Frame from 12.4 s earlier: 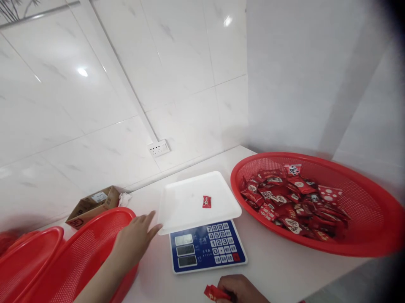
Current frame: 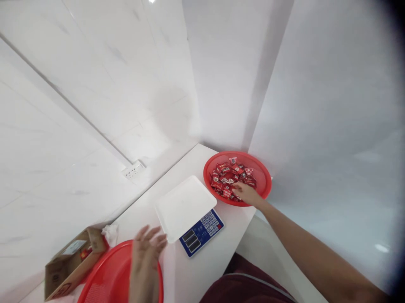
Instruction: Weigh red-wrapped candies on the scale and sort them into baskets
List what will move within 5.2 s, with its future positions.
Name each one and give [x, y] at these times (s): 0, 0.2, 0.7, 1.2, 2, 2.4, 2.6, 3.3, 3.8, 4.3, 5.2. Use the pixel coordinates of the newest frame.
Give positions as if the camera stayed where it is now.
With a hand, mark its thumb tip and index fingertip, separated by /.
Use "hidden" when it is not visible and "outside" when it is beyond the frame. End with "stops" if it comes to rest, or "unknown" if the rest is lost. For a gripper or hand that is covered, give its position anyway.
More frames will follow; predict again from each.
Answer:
red candy with white print: hidden hidden [229, 183] [199, 206] [177, 206] stops
red candy with gold label: hidden hidden hidden hidden hidden hidden hidden [201, 256] [180, 256] [195, 257] [190, 251]
dark red candy: hidden hidden hidden hidden hidden hidden hidden [199, 227] [191, 207] stops
dark red candy with white markings: hidden hidden hidden hidden hidden hidden hidden [205, 221] [206, 203] [201, 194] [201, 194]
small orange candy: hidden hidden hidden hidden hidden hidden hidden [204, 245] [182, 244] [196, 243] [205, 203]
left hand: [164, 235]/[158, 226] [200, 241]/[189, 232] [204, 225]/[201, 224] [196, 213]/[196, 212] [177, 216]/[170, 215] [179, 227]/[176, 226] [189, 223]/[190, 222] [198, 237]/[196, 233] [178, 242]/[176, 243] [191, 240]/[188, 243] [191, 250]/[186, 242]
right hand: [235, 187]/[232, 184] [226, 193]/[223, 187] [225, 187]/[224, 185] [227, 196]/[222, 190] [238, 198]/[233, 192] unknown

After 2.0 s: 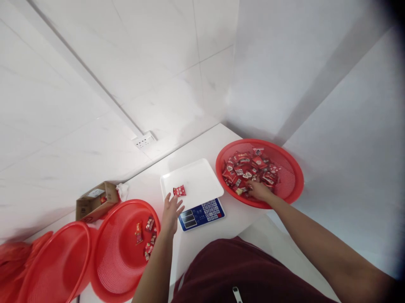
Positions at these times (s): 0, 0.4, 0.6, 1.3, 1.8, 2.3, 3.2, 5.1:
red candy with gold label: hidden hidden hidden [193, 237] [174, 230] [187, 237] [184, 229] [186, 198]
dark red candy: hidden hidden hidden [197, 211] [194, 189] stops
dark red candy with white markings: hidden hidden hidden [205, 207] [211, 189] [207, 179] stops
small orange candy: hidden hidden hidden [198, 228] [177, 220] [190, 225] [210, 190] [210, 189]
left hand: [177, 196]/[171, 192] [177, 207]/[174, 204] [187, 206]/[189, 205] [193, 220]/[193, 216] [173, 218]/[171, 218] [185, 222]/[183, 223] [184, 229]/[182, 220] [165, 196]/[163, 195]

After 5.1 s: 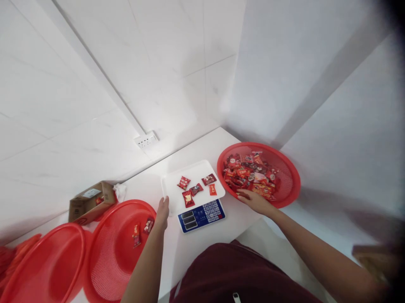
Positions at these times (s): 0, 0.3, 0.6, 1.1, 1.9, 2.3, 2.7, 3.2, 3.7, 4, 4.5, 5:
red polka-dot candy: hidden hidden hidden [243, 189] [176, 203] [178, 199] stops
large red snack packet: hidden hidden hidden [246, 178] [234, 190] [234, 188] [233, 187] [233, 186] [232, 185] [233, 186] [240, 179] [244, 179]
left hand: [166, 196]/[164, 196] [170, 199]/[162, 196] [175, 203]/[169, 198] [203, 202]/[201, 198] [176, 204]/[173, 203] [179, 210]/[176, 207] [176, 210]/[176, 210] [178, 208]/[179, 207] stops
right hand: [238, 196]/[236, 191] [254, 195]/[253, 185] [254, 193]/[251, 182] [246, 182]/[245, 175] [234, 190]/[233, 187] [234, 188]/[233, 184] [233, 187]/[233, 183] [233, 187]/[232, 184] [232, 187]/[232, 183] [232, 187]/[232, 182] [238, 183]/[239, 177] [243, 183]/[244, 176]

